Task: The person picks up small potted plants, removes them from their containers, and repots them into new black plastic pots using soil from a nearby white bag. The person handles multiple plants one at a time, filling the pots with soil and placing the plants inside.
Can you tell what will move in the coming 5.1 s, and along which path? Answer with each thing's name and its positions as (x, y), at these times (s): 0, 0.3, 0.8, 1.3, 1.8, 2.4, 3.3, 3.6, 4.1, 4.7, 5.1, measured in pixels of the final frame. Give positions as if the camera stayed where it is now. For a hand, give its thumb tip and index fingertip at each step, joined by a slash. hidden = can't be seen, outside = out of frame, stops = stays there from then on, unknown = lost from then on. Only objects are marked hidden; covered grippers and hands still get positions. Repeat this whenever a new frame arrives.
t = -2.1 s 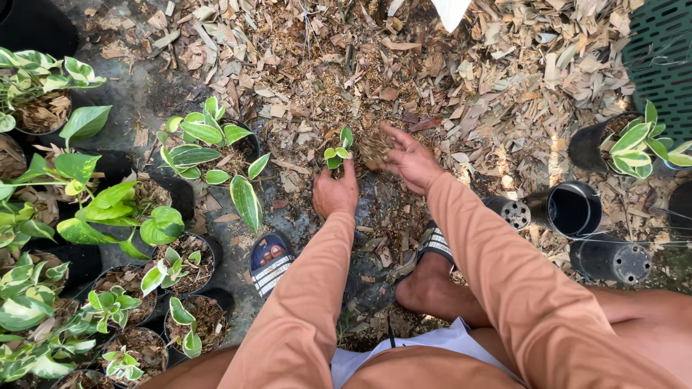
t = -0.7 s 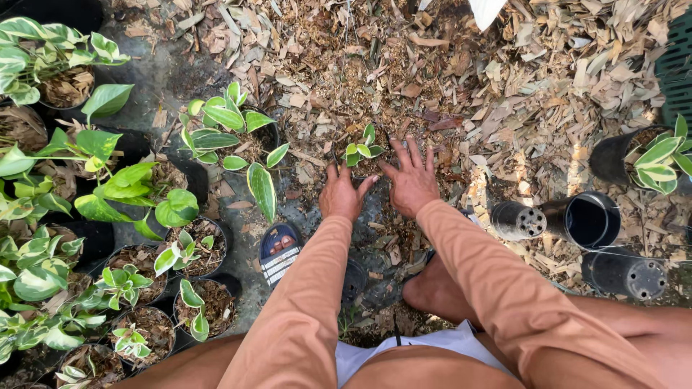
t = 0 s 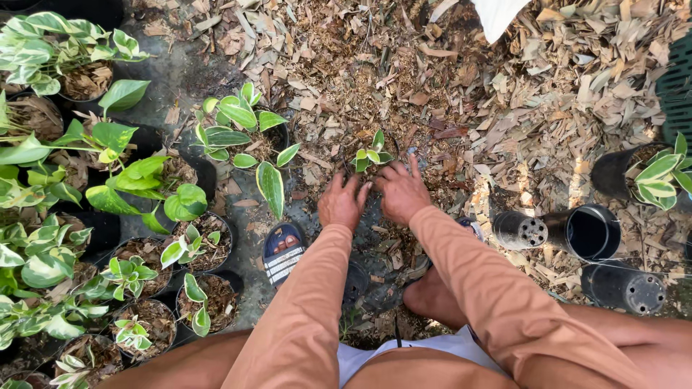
small variegated seedling in black pot: (374, 157) (374, 157) (374, 157) (374, 157) (374, 157) (374, 157) (374, 157) (374, 157) (370, 157) (365, 143) (369, 134)
thin metal hanger wire: (368, 30) (368, 30) (368, 30) (368, 30) (368, 30) (368, 30) (380, 122) (391, 116) (383, 127) (398, 162) (397, 146)
left hand: (368, 186)/(357, 174) (370, 186)/(342, 153) (373, 187)/(354, 144) (374, 185)/(353, 146) (360, 177)/(349, 148) (339, 107)/(344, 93) (374, 137)/(380, 130) (341, 149)/(342, 149) (358, 179)/(351, 170) (361, 167)/(367, 160) (364, 142)/(364, 134)
right hand: (386, 198)/(375, 179) (399, 141)/(388, 129) (363, 134)/(375, 141) (360, 127)/(350, 125) (429, 118)/(437, 94) (389, 173)/(397, 161) (383, 190)/(375, 189) (404, 178)/(397, 175) (389, 197)/(380, 192) (400, 169)/(404, 167) (389, 146)/(395, 145)

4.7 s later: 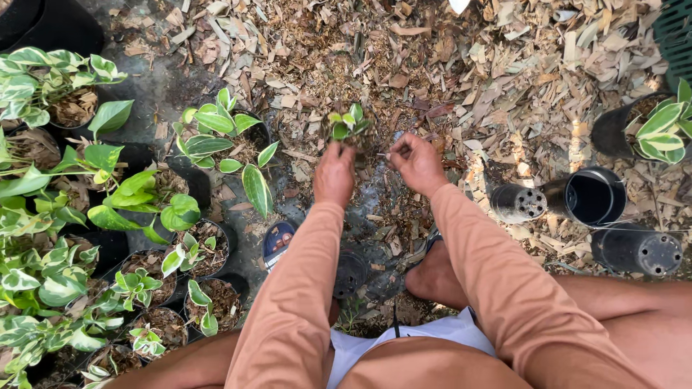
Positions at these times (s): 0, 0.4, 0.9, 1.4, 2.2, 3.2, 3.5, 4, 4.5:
thin metal hanger wire: (373, 146) (369, 131) (362, 121) (363, 117) (362, 120) (364, 138) (367, 140) (370, 142) (369, 148)
left hand: (349, 156)/(354, 149) (347, 132)/(347, 124) (344, 134)/(347, 118) (345, 131)/(349, 115) (348, 138)/(352, 124) (353, 152)/(362, 140) (353, 154)/(363, 144) (353, 162)/(368, 139) (358, 158)/(364, 152)
right hand: (387, 154)/(391, 152) (373, 132)/(379, 130) (362, 120)/(369, 119) (369, 117)/(373, 112) (368, 121)/(371, 115) (371, 142)/(373, 142) (374, 147)/(372, 145) (376, 148)/(376, 147) (375, 153)/(375, 154)

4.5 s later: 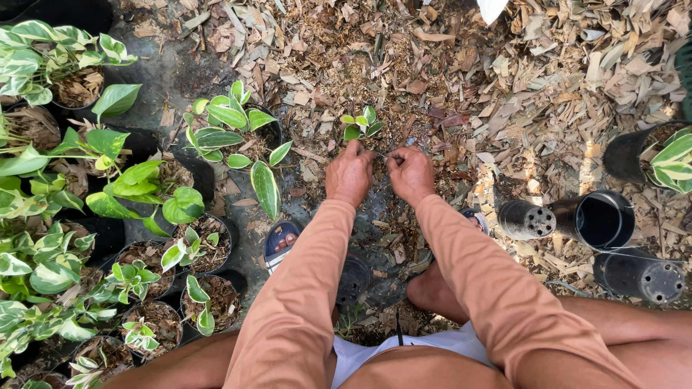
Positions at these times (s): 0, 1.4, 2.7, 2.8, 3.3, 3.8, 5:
left hand: (368, 163)/(375, 156) (376, 168)/(381, 160) (384, 167)/(381, 155) (385, 163)/(382, 151) (386, 158)/(381, 154) (386, 162)/(383, 152) (356, 160)/(345, 142)
right hand: (386, 159)/(386, 159) (388, 152)/(391, 152) (389, 162)/(391, 155) (389, 160)/(388, 154) (389, 168)/(387, 161) (390, 153)/(392, 157) (383, 187)/(377, 162)

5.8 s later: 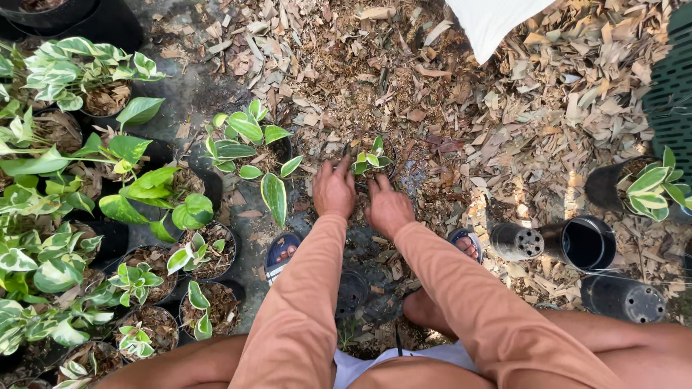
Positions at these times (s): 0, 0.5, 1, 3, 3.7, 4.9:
small variegated seedling in black pot: (372, 160) (370, 149) (305, 24) (179, 103) stops
black plastic pot: (588, 243) (588, 243) (588, 243) (587, 242) (585, 246) (387, 210)
left hand: (350, 170)/(346, 152) (362, 160)/(344, 154) (269, 29)/(284, 38) (232, 82)/(220, 66) (349, 204)/(346, 180) (416, 168)/(415, 147)
right hand: (370, 210)/(374, 181) (410, 215)/(408, 195) (405, 212)/(403, 196) (546, 232)/(566, 236) (552, 225)/(552, 226) (368, 246)/(366, 236)

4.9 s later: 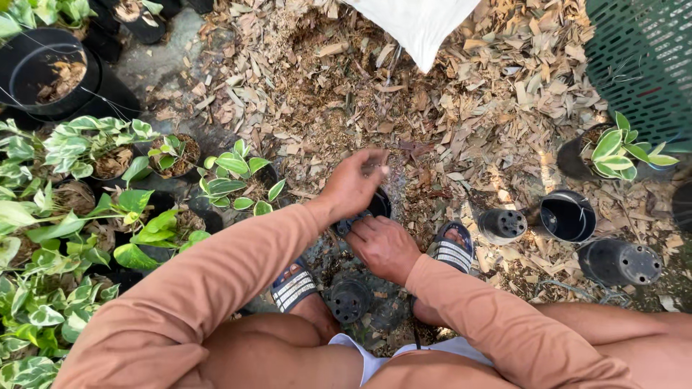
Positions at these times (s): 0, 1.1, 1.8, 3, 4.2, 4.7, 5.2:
black plastic pot: (365, 211) (345, 180) stops
left hand: (385, 170)/(383, 153) (279, 95)/(291, 88) (295, 130)/(307, 117) (299, 127)/(307, 121) (275, 183)/(277, 160) (274, 270)/(272, 279) (260, 213)/(254, 210)
right hand: (357, 248)/(354, 240) (359, 212)/(354, 199) (373, 180)/(355, 150) (366, 221)/(356, 199) (390, 177)/(375, 157) (368, 226)/(359, 195) (363, 232)/(358, 224)

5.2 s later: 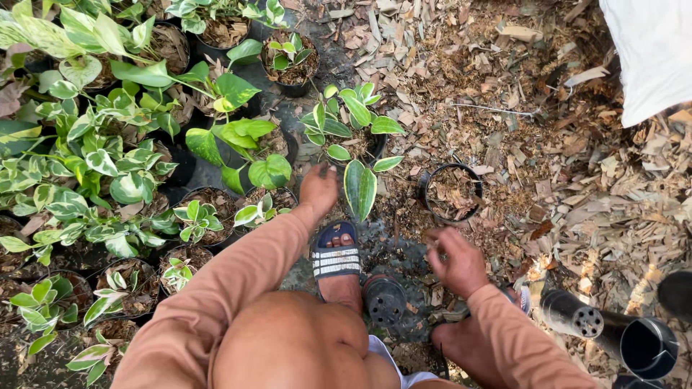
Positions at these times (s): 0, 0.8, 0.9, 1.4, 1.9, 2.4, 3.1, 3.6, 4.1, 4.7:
black plastic pot: (452, 192) (461, 181) (480, 168) (496, 159) stops
larger potted hoya with long white-edged leaves: (350, 130) (354, 133) (354, 132) (365, 144) (405, 204) (411, 179) (388, 178) stops
left hand: (338, 166)/(330, 158) (336, 156)/(334, 150) (336, 157)/(335, 149) (344, 162)/(340, 153) (370, 198)/(373, 201) (352, 162)/(364, 168) (361, 188)/(356, 167) (366, 189)/(351, 155) (367, 179)/(362, 159) (369, 169)/(364, 169)
right hand: (433, 247)/(432, 235) (470, 203)/(480, 196) (485, 190)/(488, 183) (495, 195)/(488, 191) (440, 209)/(428, 207) (436, 195)/(424, 193) (399, 229)/(406, 210) (417, 224)/(418, 214) (413, 229)/(412, 218) (404, 222)/(402, 215)

